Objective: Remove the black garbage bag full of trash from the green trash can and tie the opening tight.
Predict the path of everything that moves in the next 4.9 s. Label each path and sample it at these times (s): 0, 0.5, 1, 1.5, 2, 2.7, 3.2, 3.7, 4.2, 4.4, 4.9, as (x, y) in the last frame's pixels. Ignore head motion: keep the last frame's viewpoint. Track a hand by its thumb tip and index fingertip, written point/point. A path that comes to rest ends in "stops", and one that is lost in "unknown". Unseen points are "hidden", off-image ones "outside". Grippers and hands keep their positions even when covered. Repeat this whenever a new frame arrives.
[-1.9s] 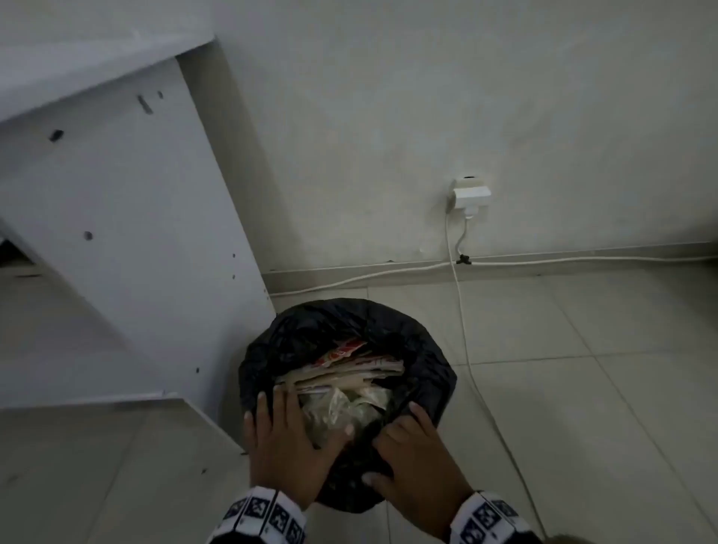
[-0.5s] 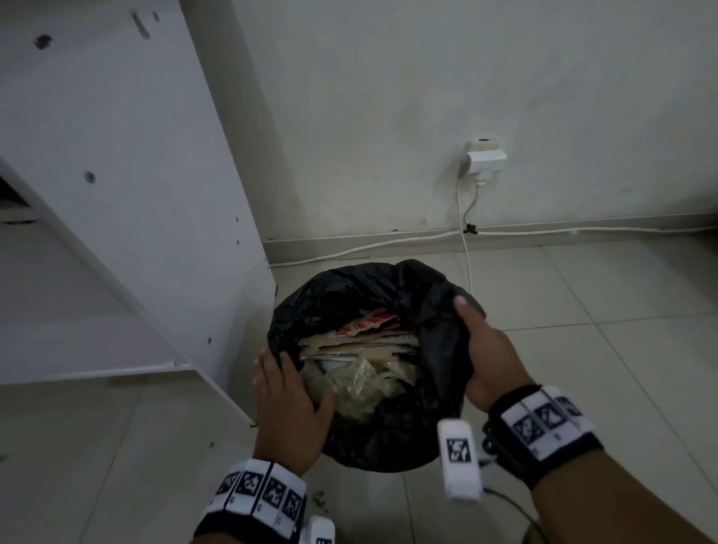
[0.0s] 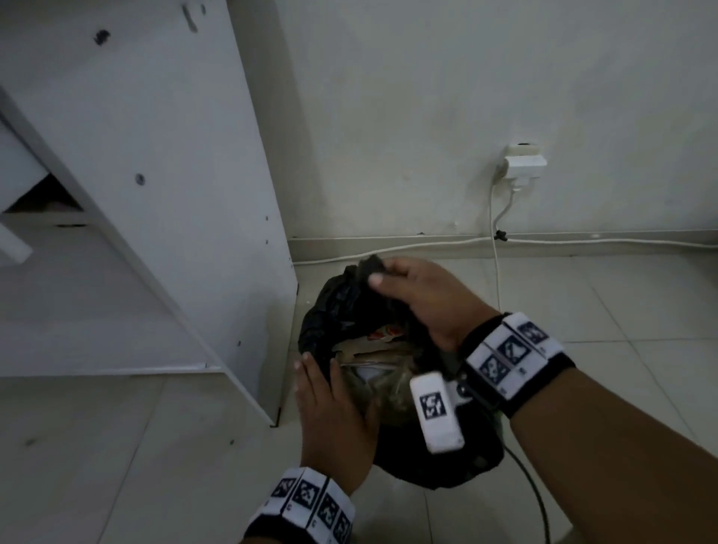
black garbage bag with red drawstring: (393, 376) (432, 386) (465, 388) (454, 375) (454, 384) (460, 373) (483, 330) (462, 384) (474, 360) (485, 378) (455, 337)
left hand: (379, 398)/(334, 360) (399, 352)/(404, 304) (405, 328)/(392, 345) (337, 335)/(341, 349) (349, 326)/(356, 352) (326, 349)/(332, 372) (284, 249)/(313, 241) (416, 250)/(406, 214) (372, 197)/(362, 193) (493, 237)/(476, 243) (270, 202)/(267, 210)
right hand: (371, 279)/(362, 277) (437, 371)/(429, 360) (519, 321)/(522, 267) (535, 242)/(525, 239) (471, 235)/(461, 242) (425, 210)/(430, 216) (339, 370)/(363, 344) (451, 269)/(414, 252) (493, 281)/(486, 292) (474, 250)/(463, 247) (536, 255)/(531, 263)

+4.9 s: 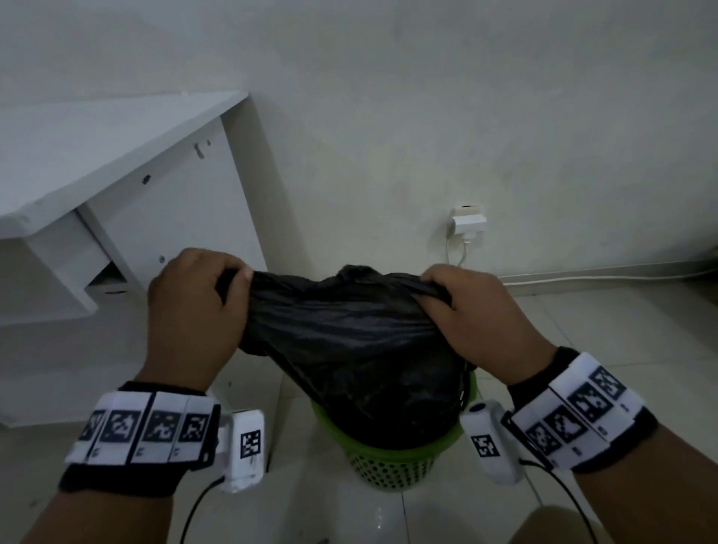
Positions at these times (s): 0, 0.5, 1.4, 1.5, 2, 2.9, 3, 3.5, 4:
black garbage bag with red drawstring: (376, 353) (373, 352) (395, 349) (404, 347) (421, 355) (406, 390) (402, 392) (386, 376) (390, 375)
left hand: (243, 269)/(242, 274) (301, 268)/(288, 276) (377, 262)/(368, 280) (396, 268)/(394, 268) (444, 267)/(440, 279) (416, 352)/(396, 369) (400, 365)/(380, 379) (375, 390)/(368, 394) (391, 378)/(384, 390)
right hand: (418, 292)/(418, 297) (440, 320)/(436, 314) (481, 271)/(481, 272) (485, 249)/(484, 249) (503, 245)/(501, 246) (451, 308)/(457, 322) (448, 335)/(456, 345) (485, 384)/(502, 396) (426, 382)/(420, 353)

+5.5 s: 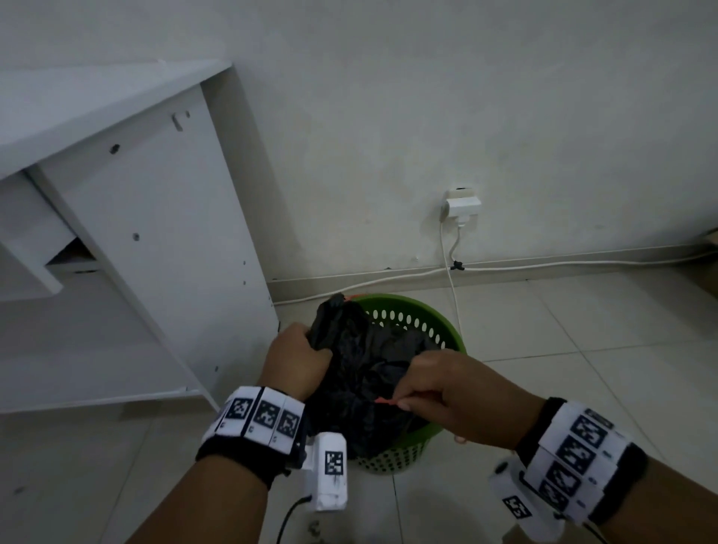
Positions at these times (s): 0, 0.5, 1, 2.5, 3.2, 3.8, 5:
black garbage bag with red drawstring: (365, 376) (380, 378) (354, 390) (363, 386) (363, 384) (370, 388) (372, 372)
left hand: (331, 350)/(318, 346) (363, 365)/(384, 352) (353, 324)/(328, 287) (345, 329)/(329, 349) (310, 358)/(289, 378) (362, 355)/(359, 339) (321, 343)/(331, 358)
right hand: (399, 400)/(396, 407) (349, 329)/(365, 292) (347, 319)/(351, 315) (358, 351)/(367, 362) (374, 360)/(378, 361) (363, 355)/(369, 357) (388, 392)/(406, 381)

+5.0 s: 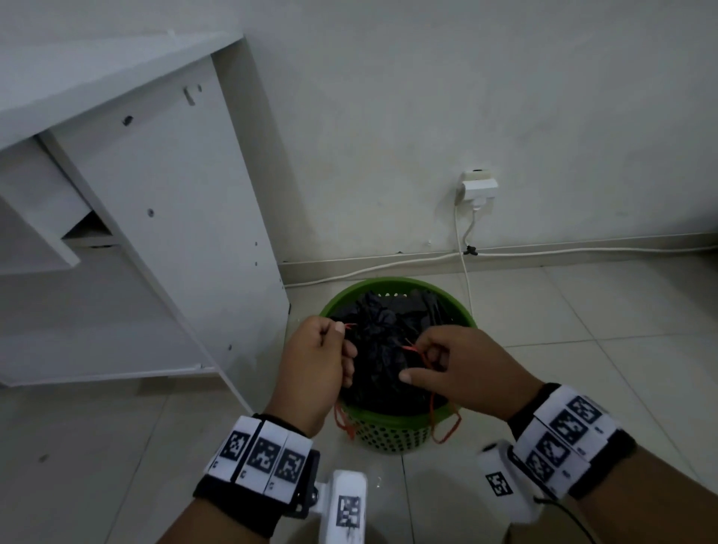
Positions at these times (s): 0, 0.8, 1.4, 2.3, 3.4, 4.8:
black garbage bag with red drawstring: (387, 353) (385, 339) (405, 350) (406, 354) (395, 350) (395, 349)
left hand: (335, 323)/(346, 338) (373, 307)/(389, 316) (389, 310)/(392, 315) (389, 305)/(401, 315) (368, 287)/(371, 301) (342, 329)/(329, 346)
right hand: (403, 374)/(422, 363) (373, 361)/(382, 369) (401, 271)/(400, 289) (391, 294)/(394, 284) (411, 303)/(420, 332) (425, 326)/(464, 345)

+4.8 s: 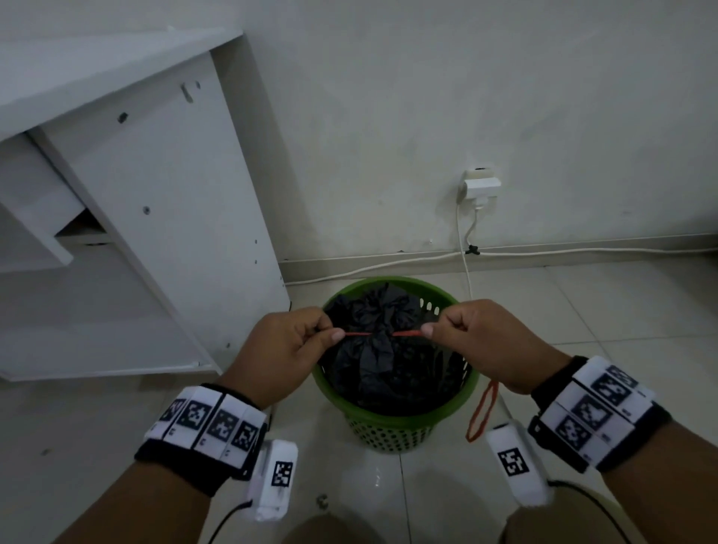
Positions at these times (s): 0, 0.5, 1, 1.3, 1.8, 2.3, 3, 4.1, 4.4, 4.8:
black garbage bag with red drawstring: (390, 350) (394, 344) (379, 351) (376, 361) (383, 361) (393, 373) (384, 378) (391, 366) (393, 364) (387, 378)
left hand: (338, 329)/(325, 346) (353, 314)/(341, 322) (344, 322)/(342, 315) (353, 309)/(356, 298) (371, 322)/(380, 319) (377, 321)/(386, 334) (381, 334)/(392, 339) (369, 345)/(364, 328) (395, 333)/(397, 334) (383, 336)/(380, 361)
right hand: (422, 326)/(461, 347) (451, 287)/(446, 294) (391, 308)/(375, 286) (358, 380)/(352, 327) (382, 322)/(382, 317) (391, 323)/(391, 319) (383, 358)/(385, 329) (402, 334)/(400, 329) (399, 330)/(391, 328) (378, 404)/(382, 315)

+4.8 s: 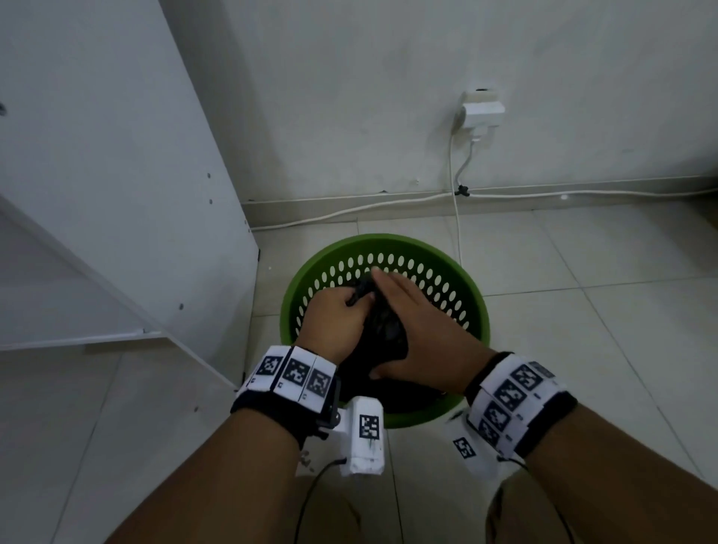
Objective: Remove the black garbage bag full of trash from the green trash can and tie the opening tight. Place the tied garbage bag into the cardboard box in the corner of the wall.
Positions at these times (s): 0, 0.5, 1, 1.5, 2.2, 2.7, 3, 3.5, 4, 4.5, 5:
black garbage bag with red drawstring: (379, 342) (370, 348) (361, 358) (360, 352) (405, 283) hidden hidden hidden hidden hidden hidden
left hand: (373, 293)/(370, 322) (335, 279)/(354, 310) (376, 447)/(279, 335) (366, 450)/(293, 323) (352, 422)/(298, 362) unknown
right hand: (369, 374)/(373, 268) (357, 323)/(372, 312) (364, 303)/(368, 324) (386, 266)/(370, 282) (478, 107)/(423, 163) unknown

